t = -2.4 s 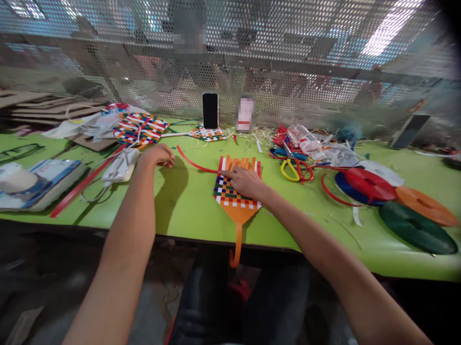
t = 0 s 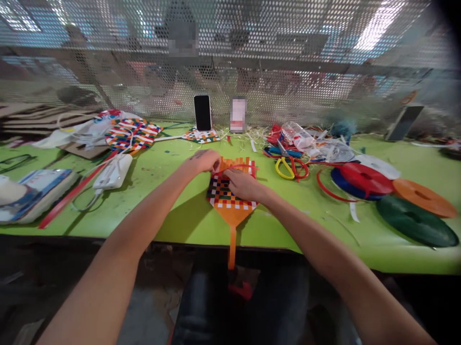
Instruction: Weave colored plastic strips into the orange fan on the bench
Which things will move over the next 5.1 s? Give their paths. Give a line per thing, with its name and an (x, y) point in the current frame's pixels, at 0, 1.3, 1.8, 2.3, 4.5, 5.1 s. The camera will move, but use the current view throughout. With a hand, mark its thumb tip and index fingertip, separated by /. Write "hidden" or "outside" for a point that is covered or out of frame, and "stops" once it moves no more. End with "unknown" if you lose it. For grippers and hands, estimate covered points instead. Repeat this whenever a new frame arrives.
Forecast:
scissors with yellow and red handles: (288, 165) (288, 165) (286, 165) (269, 183) (229, 206) (222, 204)
left hand: (210, 171)/(214, 173) (205, 173)/(227, 177) (206, 174)/(228, 175) (211, 174)/(229, 174) stops
right hand: (231, 183)/(223, 180) (242, 169)/(243, 173) (284, 168)/(290, 170) (272, 162)/(261, 193) (237, 183)/(234, 217) (229, 187)/(234, 215)

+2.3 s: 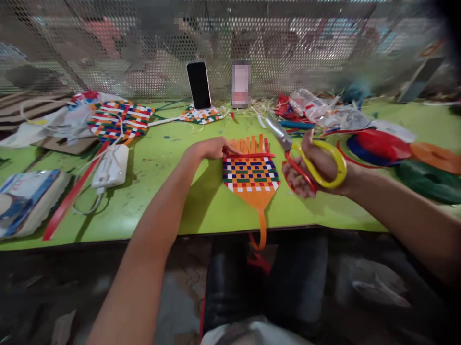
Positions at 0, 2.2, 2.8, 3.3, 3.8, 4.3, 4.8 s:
scissors with yellow and red handles: (303, 158) (268, 190) (264, 188) (303, 135) (330, 130) stops
right hand: (298, 135)/(286, 171) (261, 163)/(258, 200) (253, 168)/(258, 198) (297, 137)/(311, 142) (258, 156)/(258, 151) (280, 120)/(269, 114) unknown

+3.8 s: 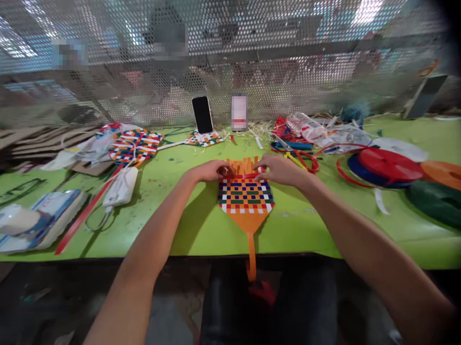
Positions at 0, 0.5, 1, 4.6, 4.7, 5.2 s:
left hand: (219, 179)/(233, 176) (220, 178)/(232, 176) (222, 178)/(233, 176) (272, 171)/(280, 180) (232, 158)/(237, 161) (233, 166)/(230, 168)
right hand: (254, 177)/(254, 172) (265, 147)/(257, 141) unknown

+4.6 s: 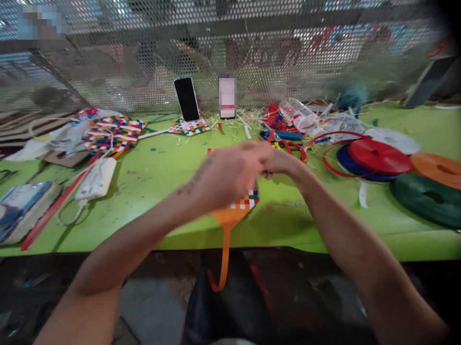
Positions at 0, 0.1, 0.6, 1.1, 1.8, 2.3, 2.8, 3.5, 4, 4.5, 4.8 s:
left hand: (244, 164)/(253, 174) (210, 149)/(216, 152) (213, 157)/(213, 159) (211, 162)/(209, 163) (209, 163)/(207, 165) (212, 165)/(210, 167) (215, 164)/(212, 167) (215, 163)/(211, 167) (216, 165)/(213, 169) (219, 163)/(213, 166) (221, 163)/(214, 166)

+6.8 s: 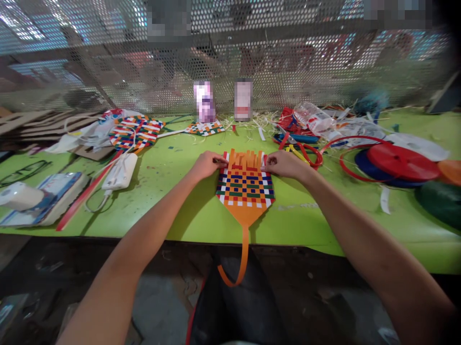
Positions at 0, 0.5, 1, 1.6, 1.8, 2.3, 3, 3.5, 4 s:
left hand: (226, 165)/(229, 164) (223, 165)/(228, 163) (228, 167)/(230, 165) (232, 185)/(228, 169) (232, 186)/(227, 169) (231, 185)/(228, 172) (231, 169)/(226, 168) stops
right hand: (261, 169)/(271, 170) (261, 169)/(270, 170) (251, 183)/(253, 168) (252, 183)/(254, 171) (252, 183)/(255, 171) (252, 183)/(255, 172) (252, 183)/(253, 171) (250, 181)/(241, 168) (250, 182)/(240, 170)

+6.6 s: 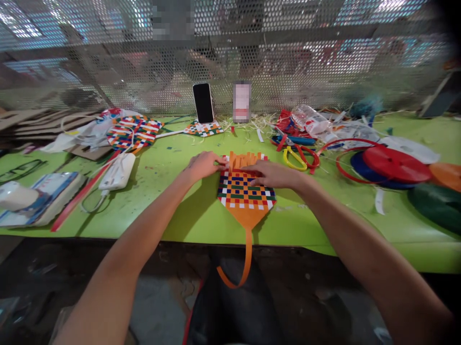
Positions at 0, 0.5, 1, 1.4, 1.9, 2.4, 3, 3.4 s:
left hand: (225, 168)/(227, 162) (224, 168)/(226, 161) (222, 169)/(224, 167) (222, 169)/(223, 168) (227, 170)/(229, 171) (227, 171)/(229, 172) (238, 178)/(226, 177) (240, 181)/(227, 169)
right hand: (248, 184)/(239, 169) (249, 185)/(239, 173) (249, 184)/(238, 171) (249, 184)/(239, 162) (248, 177)/(249, 170) (250, 168)/(248, 171) (259, 169)/(249, 167) (263, 180)/(265, 171)

